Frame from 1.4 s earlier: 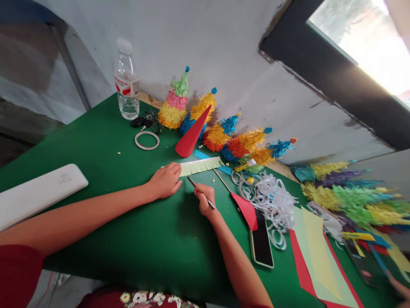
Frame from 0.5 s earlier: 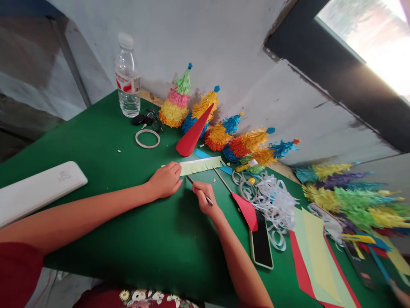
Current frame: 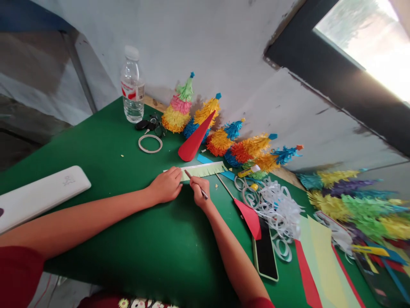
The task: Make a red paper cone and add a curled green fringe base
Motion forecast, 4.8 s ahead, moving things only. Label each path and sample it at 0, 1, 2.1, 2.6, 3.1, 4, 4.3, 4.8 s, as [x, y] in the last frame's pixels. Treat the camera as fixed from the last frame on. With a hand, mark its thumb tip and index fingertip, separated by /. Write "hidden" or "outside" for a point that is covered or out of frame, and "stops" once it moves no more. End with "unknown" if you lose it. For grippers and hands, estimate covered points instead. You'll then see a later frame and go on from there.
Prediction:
silver pen-like tool: [196, 185] [200, 198] [199, 198] [194, 185] [201, 203] [201, 180] [197, 186] [192, 186]
right hand: [193, 182]/[193, 189] [196, 198]/[198, 204] [195, 198]/[197, 205] [190, 183]/[190, 190] [197, 202]/[198, 208] [197, 181]/[198, 187] [193, 186]/[194, 193] [189, 185]/[188, 191]

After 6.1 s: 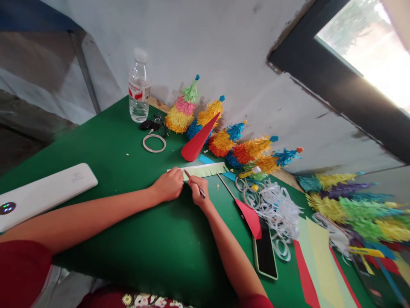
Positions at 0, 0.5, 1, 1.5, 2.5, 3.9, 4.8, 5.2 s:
silver pen-like tool: [195, 184] [199, 197] [196, 185] [197, 195] [193, 187] [199, 201] [195, 197] [194, 186]
left hand: [182, 183]/[181, 179] [180, 183]/[179, 179] [179, 182]/[180, 176] [179, 182]/[179, 177] [177, 181]/[179, 178] [176, 183]/[180, 175] stops
right hand: [191, 182]/[191, 189] [196, 198]/[198, 204] [193, 183]/[192, 190] [194, 194]/[195, 199] [190, 186]/[190, 192] [195, 200]/[197, 206] [190, 196]/[192, 202] [192, 186]/[193, 193]

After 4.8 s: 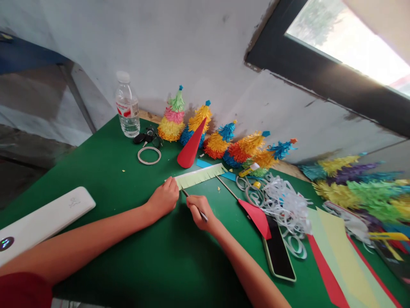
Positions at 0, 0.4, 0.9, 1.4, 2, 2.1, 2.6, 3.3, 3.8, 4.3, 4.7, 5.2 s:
silver pen-like tool: [195, 204] [193, 193] [188, 193] [197, 198] [187, 195] [190, 202] [190, 194] [192, 209] [187, 196] [183, 197] [189, 209] [186, 195]
right hand: [190, 204]/[192, 211] [191, 194]/[192, 201] [185, 193]/[187, 200] [192, 198]/[193, 205] [183, 196]/[185, 202] [185, 201]/[188, 207] [187, 196]/[188, 203] [187, 209]/[190, 216] [182, 195]/[183, 201] [179, 197]/[182, 203] [184, 210]/[187, 218] [182, 193]/[182, 200]

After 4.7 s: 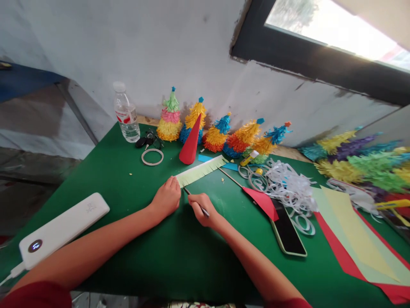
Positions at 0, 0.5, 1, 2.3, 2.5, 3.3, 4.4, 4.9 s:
silver pen-like tool: [197, 202] [192, 189] [190, 191] [189, 189] [194, 199] [188, 191] [187, 192] [197, 203]
right hand: [193, 203]/[196, 209] [188, 188]/[189, 194] [186, 190]/[189, 196] [185, 191]/[190, 196] [190, 198]/[195, 203] [184, 190]/[187, 197] [183, 190]/[187, 198] [192, 201]/[197, 208]

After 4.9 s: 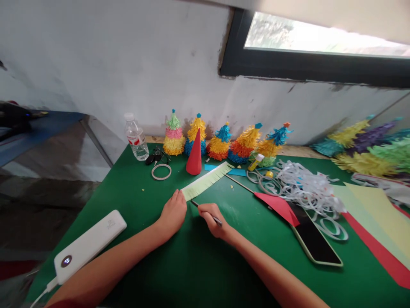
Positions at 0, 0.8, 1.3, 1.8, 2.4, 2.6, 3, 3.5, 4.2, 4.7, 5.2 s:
silver pen-like tool: [206, 212] [199, 211] [197, 202] [193, 204] [204, 218] [210, 215] [209, 221] [218, 213] [256, 212] stops
left hand: [178, 206]/[184, 194] [178, 202]/[183, 197] [173, 196]/[181, 199] [177, 196]/[180, 199] [175, 196]/[180, 199] [186, 198]/[193, 199] [195, 209]/[195, 212] [206, 206]/[206, 202] [188, 198]/[182, 193] [186, 199]/[185, 194] [180, 189]/[182, 187]
right hand: [201, 211]/[207, 217] [194, 210]/[199, 216] [194, 201]/[197, 209] [189, 204]/[194, 210] [200, 217]/[206, 224] [207, 215]/[211, 223] [210, 222]/[202, 213] [234, 222]/[224, 215] [316, 241]/[319, 236] [315, 249]/[317, 235] [314, 250]/[316, 236]

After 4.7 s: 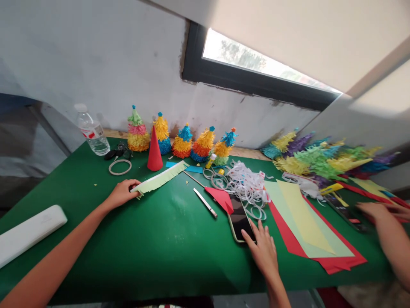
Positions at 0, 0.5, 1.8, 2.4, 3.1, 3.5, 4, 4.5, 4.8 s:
light green fringed paper strip: [160, 179] [160, 175] [150, 183] [161, 190] [157, 212] [158, 209] [150, 196] [164, 275] [189, 245]
left hand: [140, 192]/[142, 187] [135, 182]/[139, 180] [121, 187]/[127, 182] [141, 202]/[141, 191] [131, 232]/[130, 211] [130, 225]/[131, 217] [122, 214]/[119, 207] [125, 231]/[130, 225] [155, 220]/[161, 211]

